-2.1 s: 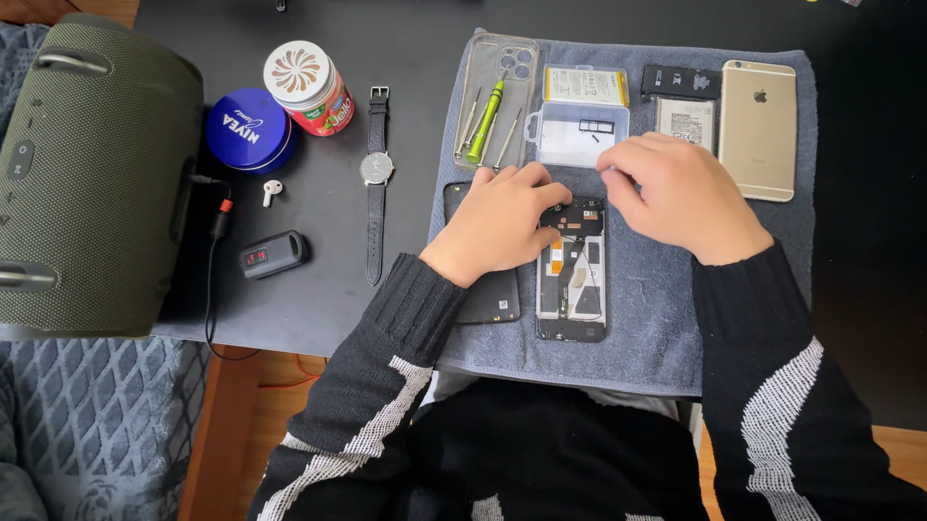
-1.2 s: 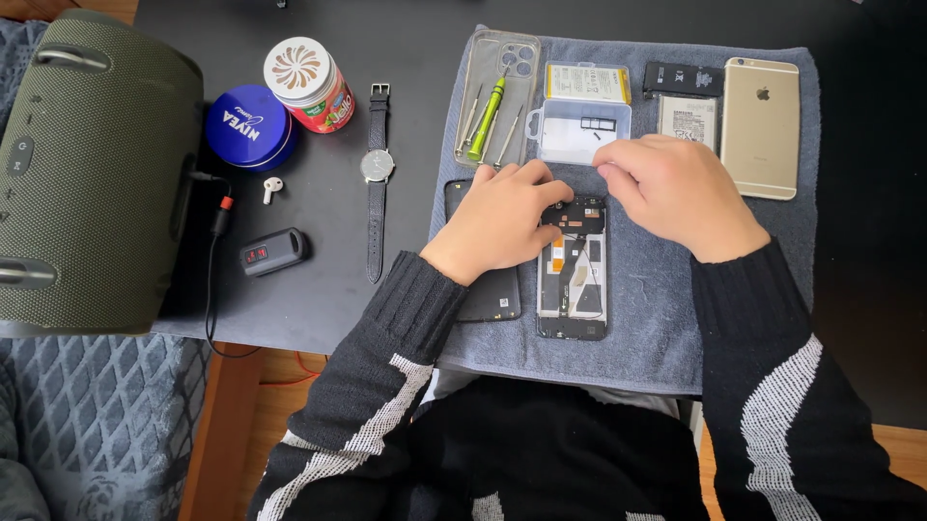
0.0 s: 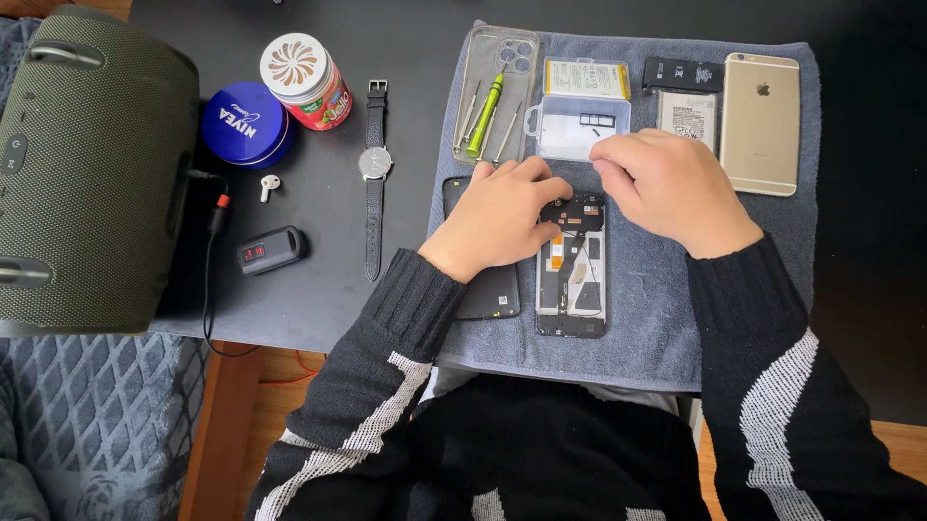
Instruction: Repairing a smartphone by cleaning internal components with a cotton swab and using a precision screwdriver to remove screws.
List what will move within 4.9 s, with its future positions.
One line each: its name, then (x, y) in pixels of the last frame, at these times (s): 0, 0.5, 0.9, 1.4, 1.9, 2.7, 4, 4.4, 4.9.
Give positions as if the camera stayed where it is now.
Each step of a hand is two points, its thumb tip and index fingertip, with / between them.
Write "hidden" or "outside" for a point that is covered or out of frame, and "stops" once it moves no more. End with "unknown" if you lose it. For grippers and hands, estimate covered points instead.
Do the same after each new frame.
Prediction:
small silver precision screwdriver: (601, 182) (599, 183) (601, 183) (600, 182) (603, 182) (622, 123) (597, 171) (577, 178) (574, 179)
left hand: (554, 230)/(562, 201) (554, 231)/(562, 201) (554, 232)/(562, 201) (555, 230)/(561, 201) (554, 231)/(561, 200) (550, 225)/(563, 201) (553, 230)/(561, 179) (549, 234)/(558, 135) (549, 236)/(555, 134)
right hand: (603, 157)/(604, 167) (606, 157)/(598, 166) (607, 157)/(605, 170) (609, 158)/(603, 167) (612, 157)/(603, 161) (632, 124)/(616, 121) (616, 153)/(597, 166) (588, 163)/(576, 177) (584, 165)/(573, 179)

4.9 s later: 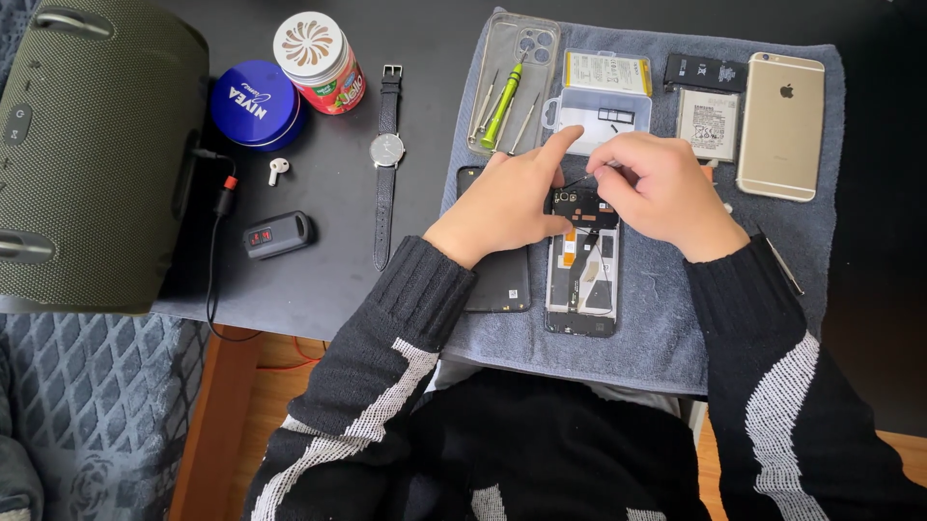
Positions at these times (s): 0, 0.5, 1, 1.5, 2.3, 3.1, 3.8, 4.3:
left hand: (562, 232)/(574, 128) (563, 232)/(574, 130) (563, 232)/(576, 131) (560, 238)/(562, 108) stops
right hand: (603, 161)/(591, 174) (600, 161)/(590, 176) (586, 161)/(584, 179) (569, 155)/(576, 170) (571, 150)/(567, 164) (567, 150)/(558, 156) stops

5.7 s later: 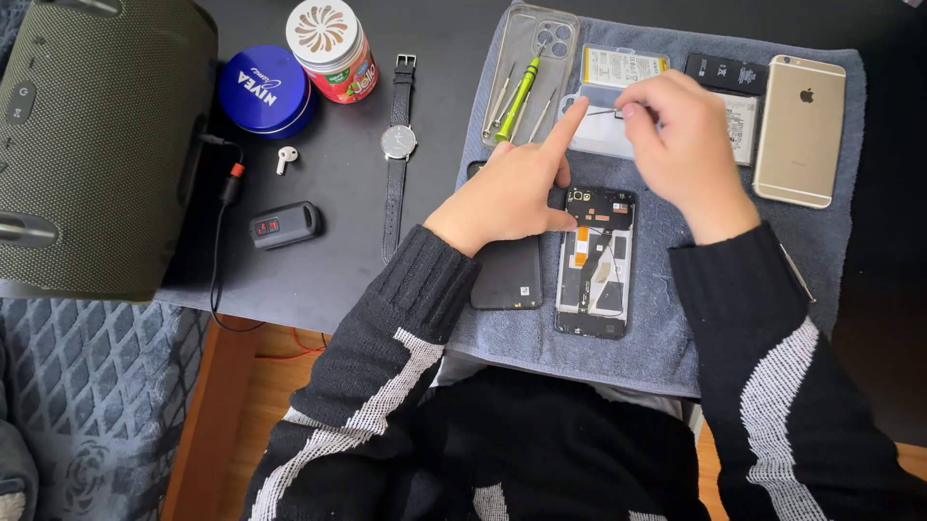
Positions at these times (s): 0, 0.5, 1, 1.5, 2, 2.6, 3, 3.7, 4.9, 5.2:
small silver precision screwdriver: (610, 111) (681, 195) (670, 211) stops
left hand: (574, 228)/(587, 104) (572, 227)/(590, 129) (572, 229)/(593, 145) (574, 228)/(593, 142) (574, 227)/(598, 143) (618, 234)/(642, 203) (613, 221)/(646, 194) (618, 224)/(651, 183) (616, 208)/(653, 177) (615, 207)/(652, 176)
right hand: (634, 106)/(618, 109) (683, 191)/(670, 200) (678, 206)/(663, 212) (677, 205)/(660, 212) (678, 203)/(665, 208) (676, 202)/(663, 203) (676, 201)/(664, 203) (680, 200)/(670, 204) (689, 196)/(677, 203) (690, 199)/(675, 205)

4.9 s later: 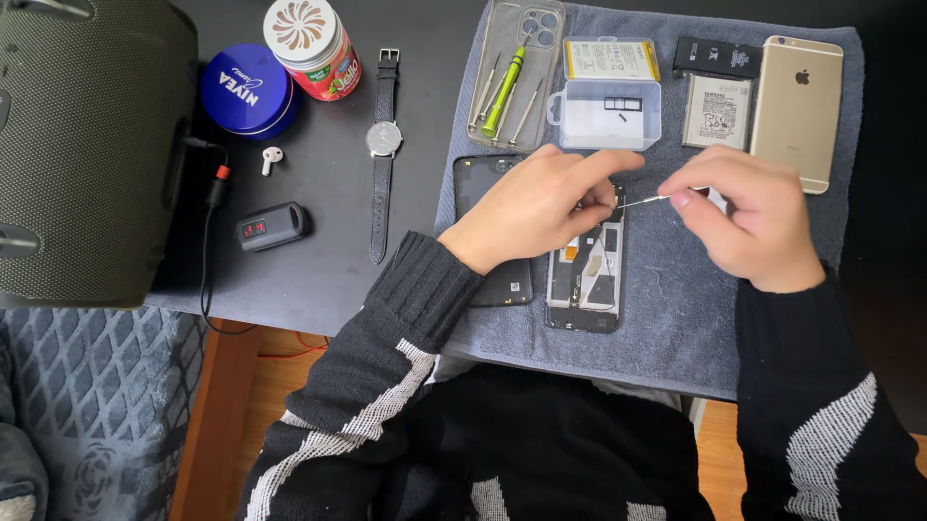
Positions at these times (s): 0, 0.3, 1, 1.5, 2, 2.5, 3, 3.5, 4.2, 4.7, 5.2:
small silver precision screwdriver: (660, 197) (658, 198) (655, 200) (654, 200) (655, 200) (651, 201) (661, 205) (648, 209) (634, 207) (626, 207) (625, 208)
left hand: (602, 200)/(638, 168) (601, 199)/(637, 166) (598, 204)/(642, 163) (599, 200)/(639, 159) (598, 200)/(640, 161) (599, 203)/(640, 163) (591, 214)/(634, 156) (548, 178)/(561, 170) (549, 180)/(552, 175) (553, 181)/(553, 179) (555, 180)/(554, 190)
right hand: (676, 186)/(664, 193) (677, 188)/(663, 195) (674, 190)/(659, 197) (676, 189)/(660, 199) (677, 188)/(661, 198) (665, 193)/(651, 200) (676, 194)/(662, 202) (664, 199)/(650, 207) (652, 200)/(634, 202) (637, 189)/(625, 192) (639, 185)/(624, 191)

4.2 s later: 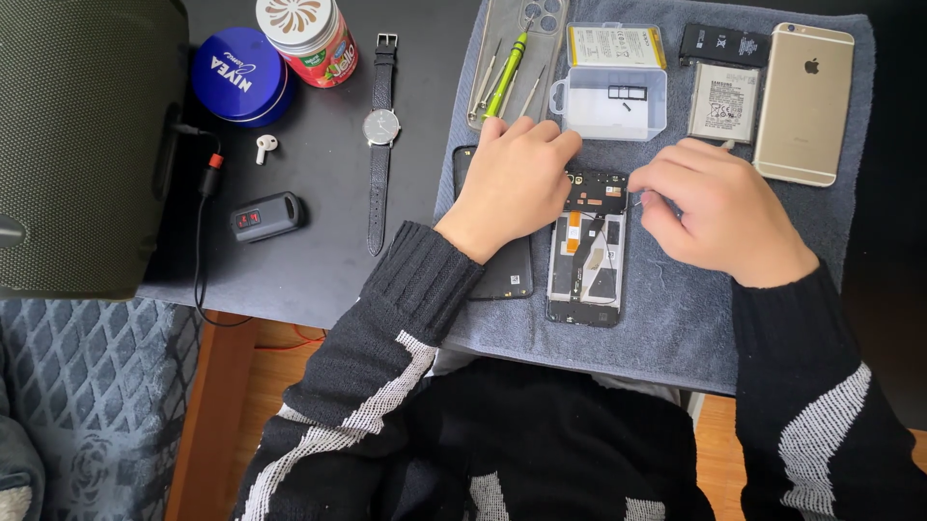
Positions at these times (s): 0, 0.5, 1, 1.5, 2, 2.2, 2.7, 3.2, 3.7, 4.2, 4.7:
small silver precision screwdriver: (639, 198) (630, 198) (630, 199) (628, 199) (628, 199) (629, 198) (629, 200) (634, 197) (648, 198) (619, 96) (591, 82)
left hand: (551, 171)/(555, 166) (556, 172)/(556, 170) (558, 171)/(557, 181) (558, 172)/(557, 181) (558, 171)/(557, 180) (557, 171)/(556, 182) (558, 171)/(557, 180) (554, 173)/(560, 176) (526, 193)/(572, 169) (542, 188)/(568, 171) (541, 185)/(564, 174)
right hand: (658, 191)/(639, 193) (642, 180)/(630, 183) (644, 176)/(629, 182) (643, 173)/(626, 181) (645, 174)/(629, 186) (644, 172)/(626, 183) (647, 176)/(626, 184) (651, 174)/(627, 174) (661, 170)/(640, 171) (636, 86)/(622, 91) (606, 75)/(594, 82)

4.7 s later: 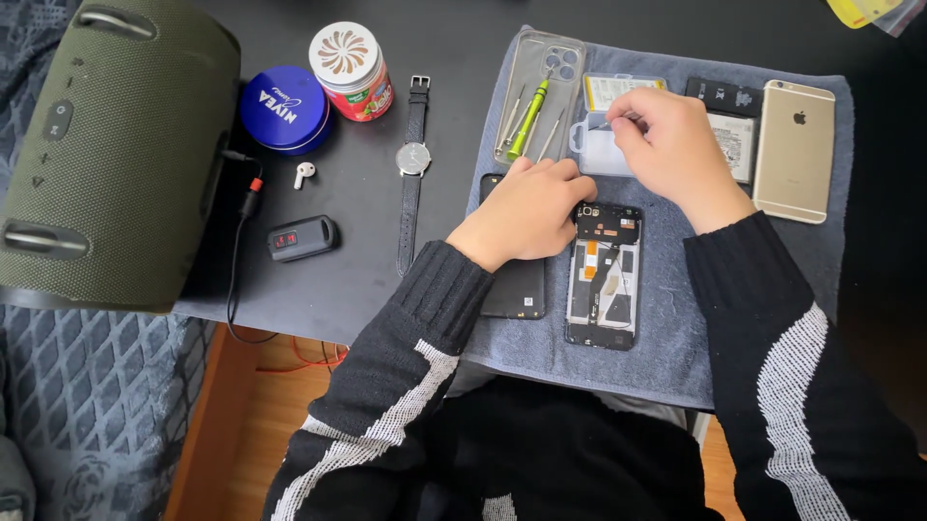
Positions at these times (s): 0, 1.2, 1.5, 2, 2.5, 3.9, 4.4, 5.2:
small silver precision screwdriver: (608, 126) (623, 216) (623, 217) (621, 217) (614, 223) hidden hidden hidden
right hand: (622, 120)/(611, 126) (627, 214)/(616, 220) (627, 214)/(616, 222) (625, 212)/(616, 220) (622, 218)/(610, 225) (591, 208)/(582, 210) stops

